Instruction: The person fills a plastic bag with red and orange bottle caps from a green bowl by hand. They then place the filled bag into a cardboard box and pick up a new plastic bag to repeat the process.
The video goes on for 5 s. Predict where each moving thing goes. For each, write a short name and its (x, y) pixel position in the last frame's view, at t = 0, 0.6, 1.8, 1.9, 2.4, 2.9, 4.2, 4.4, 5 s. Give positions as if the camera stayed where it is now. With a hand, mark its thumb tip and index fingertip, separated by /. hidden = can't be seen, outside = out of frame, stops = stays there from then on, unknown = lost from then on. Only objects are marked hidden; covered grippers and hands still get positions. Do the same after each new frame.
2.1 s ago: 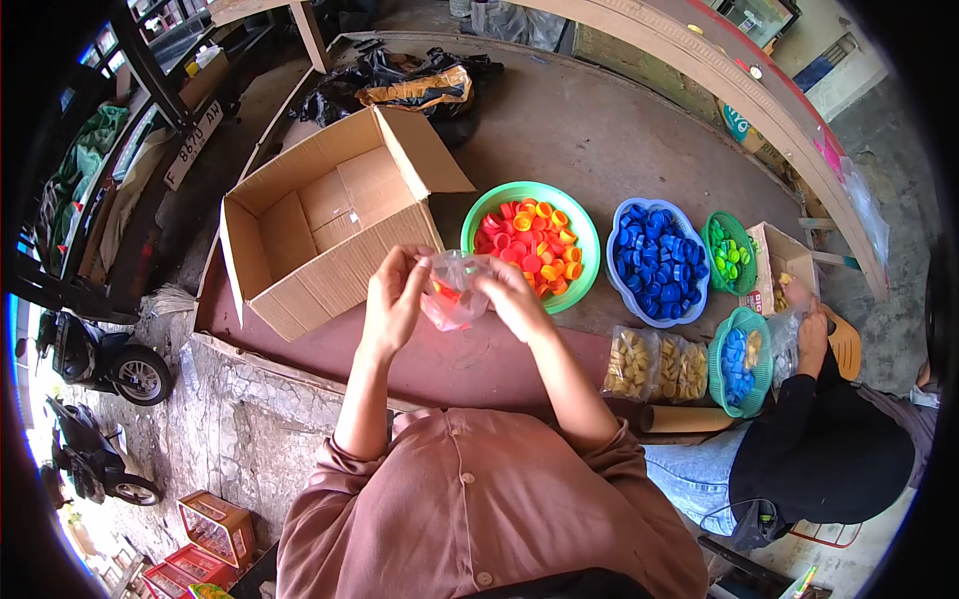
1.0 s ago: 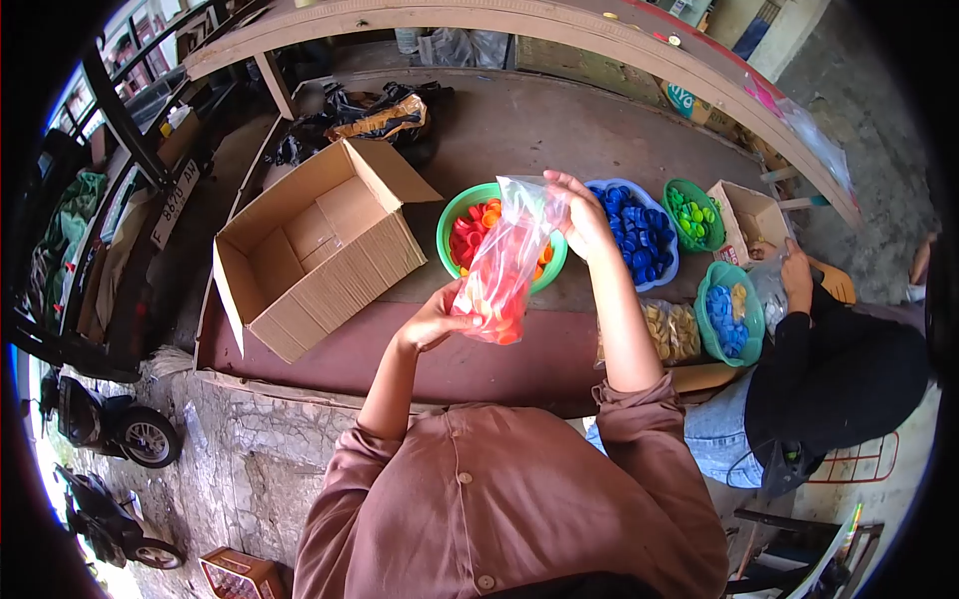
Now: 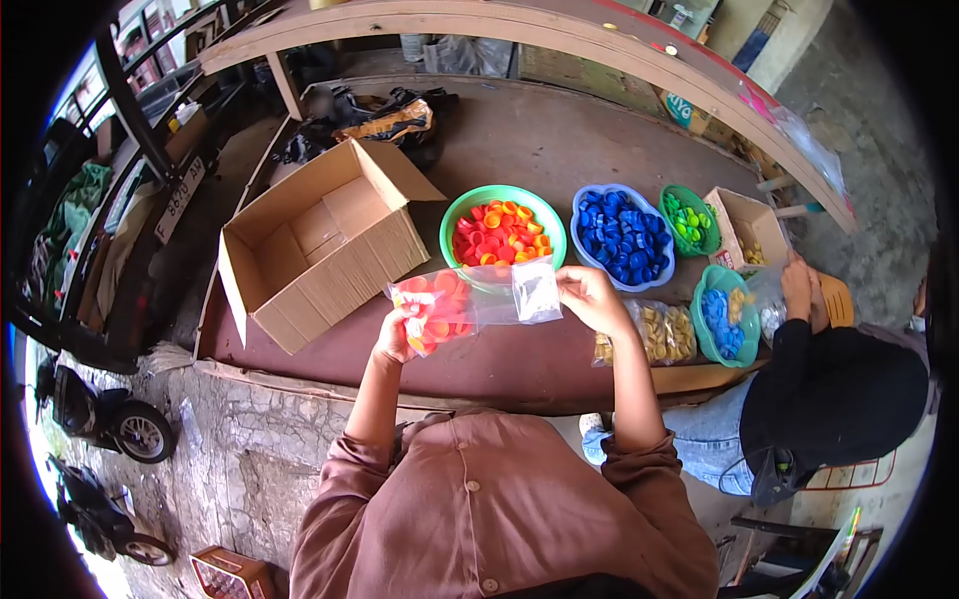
clear plastic bag of red and orange caps: (468, 302) (459, 249) (444, 220) (444, 222) (437, 225) (434, 225) (435, 231) (433, 231) (427, 227)
left hand: (414, 305)/(431, 288) (375, 292)/(424, 245) (443, 236)/(432, 207) (443, 239)/(434, 209) (433, 247)/(422, 215) (428, 248)/(418, 213) (437, 252)/(421, 219) (444, 254)/(424, 219) (428, 243)/(415, 216)
right hand: (552, 287)/(548, 287) (542, 257)/(523, 244) (489, 234)/(481, 211) (485, 242)/(474, 218) (490, 232)/(475, 209) (486, 233)/(468, 208) (462, 240)/(457, 212) (465, 238)/(459, 215) (462, 241)/(457, 220)

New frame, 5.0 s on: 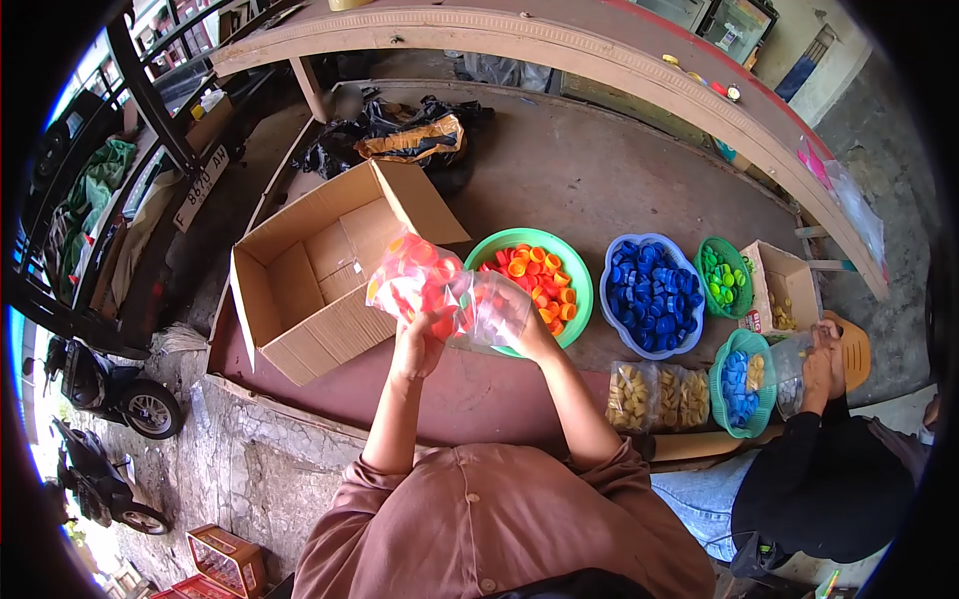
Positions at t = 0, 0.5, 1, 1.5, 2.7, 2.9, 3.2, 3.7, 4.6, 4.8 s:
clear plastic bag of red and orange caps: (442, 294) (404, 285) (408, 288) (444, 288) (453, 293) (456, 294) (448, 299) (448, 301) (442, 302) (439, 301)
left hand: (442, 313)/(431, 277) (393, 301)/(385, 284) (391, 304)/(387, 287) (438, 320)/(424, 274) (451, 316)/(440, 278) (436, 303)/(429, 274) (446, 321)/(436, 281) (435, 316)/(430, 277) (427, 301)/(418, 275) (441, 306)/(421, 276)
right hand: (479, 313)/(476, 291) (551, 294)/(533, 282) (574, 280)/(541, 265) (515, 322)/(507, 306) (515, 314)/(505, 299) (501, 313)/(488, 296) (474, 334)/(466, 296) (480, 334)/(472, 311) (481, 316)/(473, 307) (477, 315)/(473, 311)

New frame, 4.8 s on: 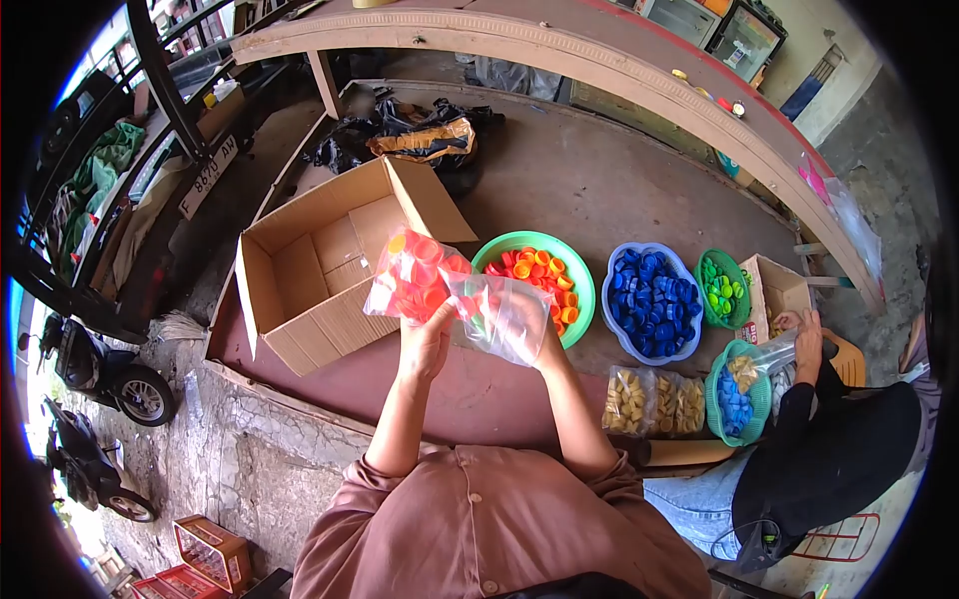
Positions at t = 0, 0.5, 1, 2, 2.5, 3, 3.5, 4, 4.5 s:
clear plastic bag of red and orange caps: (450, 294) (442, 294) (441, 295) (441, 301) (455, 293) (456, 247) (481, 295) (494, 371) (487, 375)
left hand: (450, 298)/(432, 269) (459, 303)/(440, 277) (411, 285)/(410, 267) (448, 311)/(441, 285) (450, 289)/(447, 274) (449, 238)/(438, 229) (449, 285)/(456, 274) (474, 422)/(458, 330) (484, 413)/(472, 377)
right hand: (486, 309)/(481, 305) (476, 309)/(464, 301) (484, 313)/(469, 305) (477, 316)/(482, 296) (486, 309)/(493, 289) (537, 272)/(532, 264) (516, 323)/(546, 272) (527, 367)/(504, 345) (521, 325)/(502, 266)

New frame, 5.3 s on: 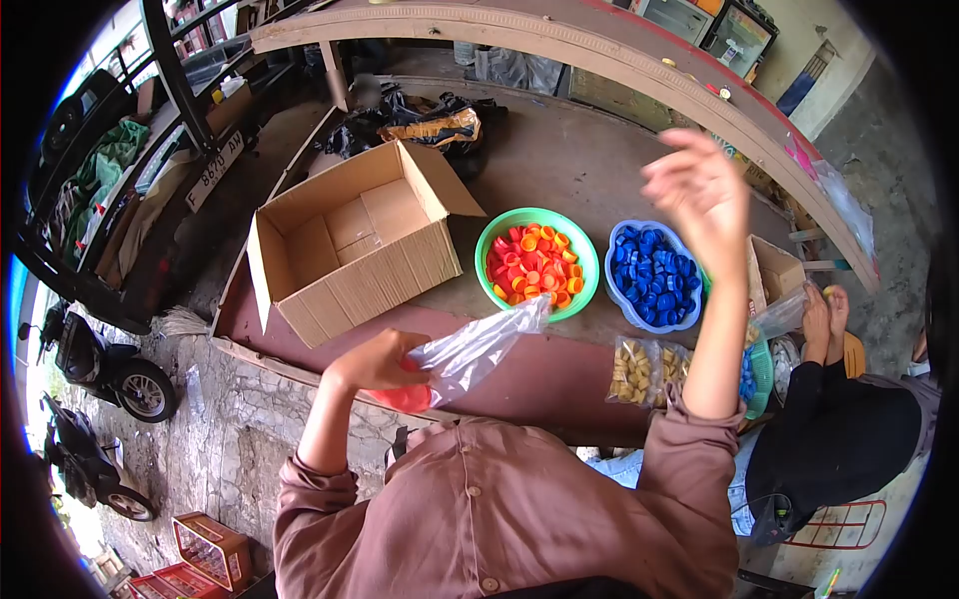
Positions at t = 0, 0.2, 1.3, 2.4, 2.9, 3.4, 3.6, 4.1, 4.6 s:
clear plastic bag of red and orange caps: (450, 361) (477, 356) (482, 302) (525, 320) (530, 325) (549, 267) (554, 275) (556, 280) (526, 300)
left hand: (431, 379)/(434, 354) (452, 383)/(454, 360) (459, 270)/(447, 255) (480, 380)/(494, 356) (501, 318)/(516, 308) (510, 258)/(500, 252) (518, 290)/(497, 273) (521, 298)/(518, 281) (512, 305)/(529, 297)
right hand: (650, 182)/(658, 143) (560, 288)/(548, 262) (552, 294)/(556, 286) (530, 364)/(532, 345) (539, 329)/(538, 315) (574, 269)/(562, 266) (574, 296)/(557, 287) (553, 297)/(555, 288) (548, 302)/(533, 285)

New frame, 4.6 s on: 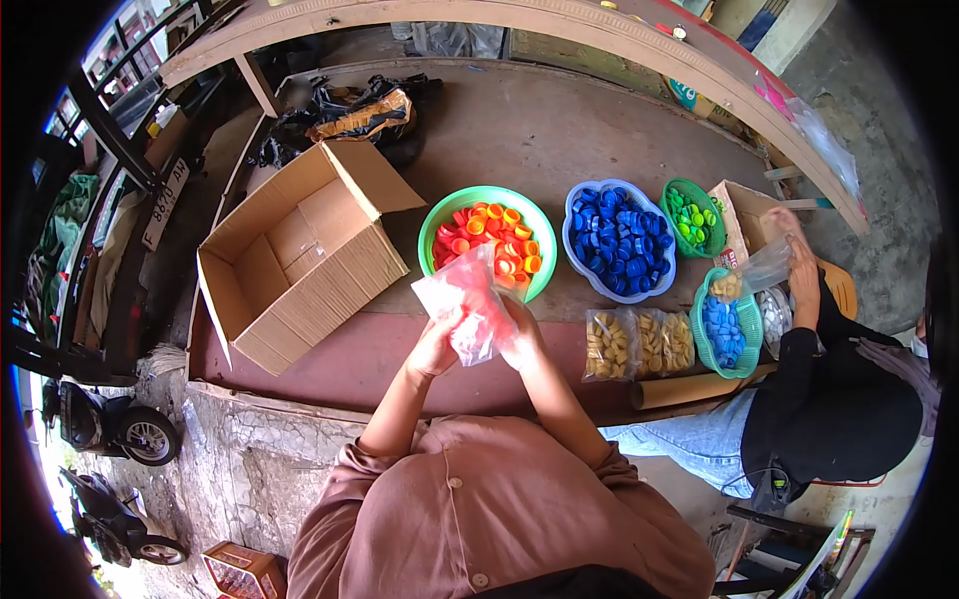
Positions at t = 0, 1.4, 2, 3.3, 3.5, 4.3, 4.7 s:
clear plastic bag of red and orange caps: (468, 304) (369, 362) (360, 367) stops
left hand: (455, 309)/(475, 295) (349, 372)/(350, 361) (392, 384)/(377, 342) (401, 300)/(358, 266) (442, 322)/(403, 298) (515, 276)/(494, 239) (513, 278)/(494, 241)
right hand: (496, 298)/(479, 279) (422, 380)/(430, 342) (503, 342)/(509, 320) (793, 142)/(808, 137) (824, 147)/(845, 150) (813, 144)/(824, 128) (841, 145)/(846, 143)

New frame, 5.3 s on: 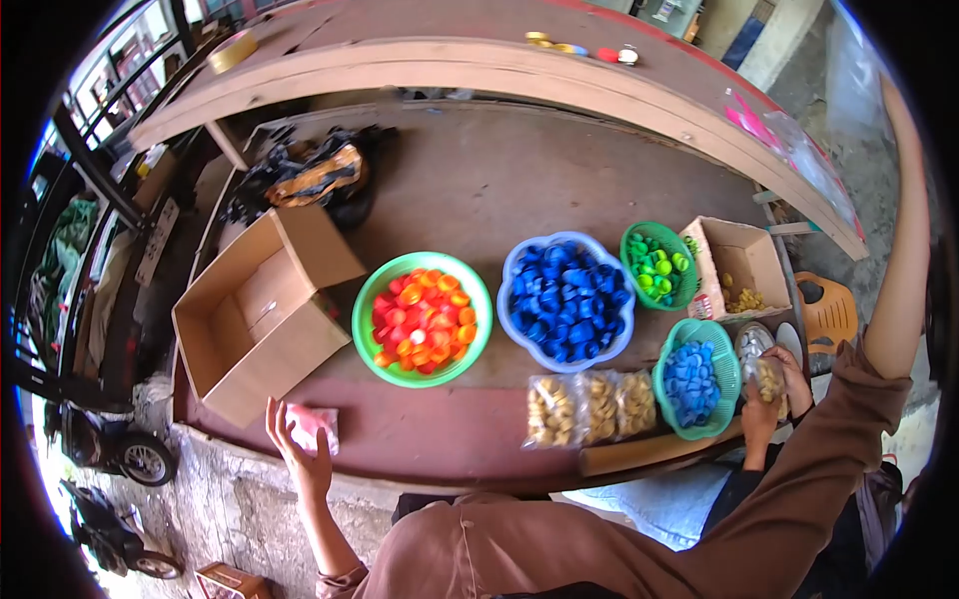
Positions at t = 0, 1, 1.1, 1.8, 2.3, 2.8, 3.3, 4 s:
clear plastic bag of red and orange caps: (312, 428) (312, 428) (312, 428) (315, 437) (261, 289) (286, 272) (281, 273) (273, 280)
large open cardboard box: (261, 313) (261, 313) (261, 313) (261, 313) (251, 331) stops
bunch of empty clear plastic bags: (854, 82) (400, 195) (430, 186) (450, 217) stops
left hand: (317, 432)/(282, 402) (283, 449)/(258, 429) (290, 431)/(262, 413) (312, 438)/(293, 419) (253, 286)/(261, 283) (285, 271)/(258, 277) (301, 292)/(289, 257) (309, 427)/(282, 394)

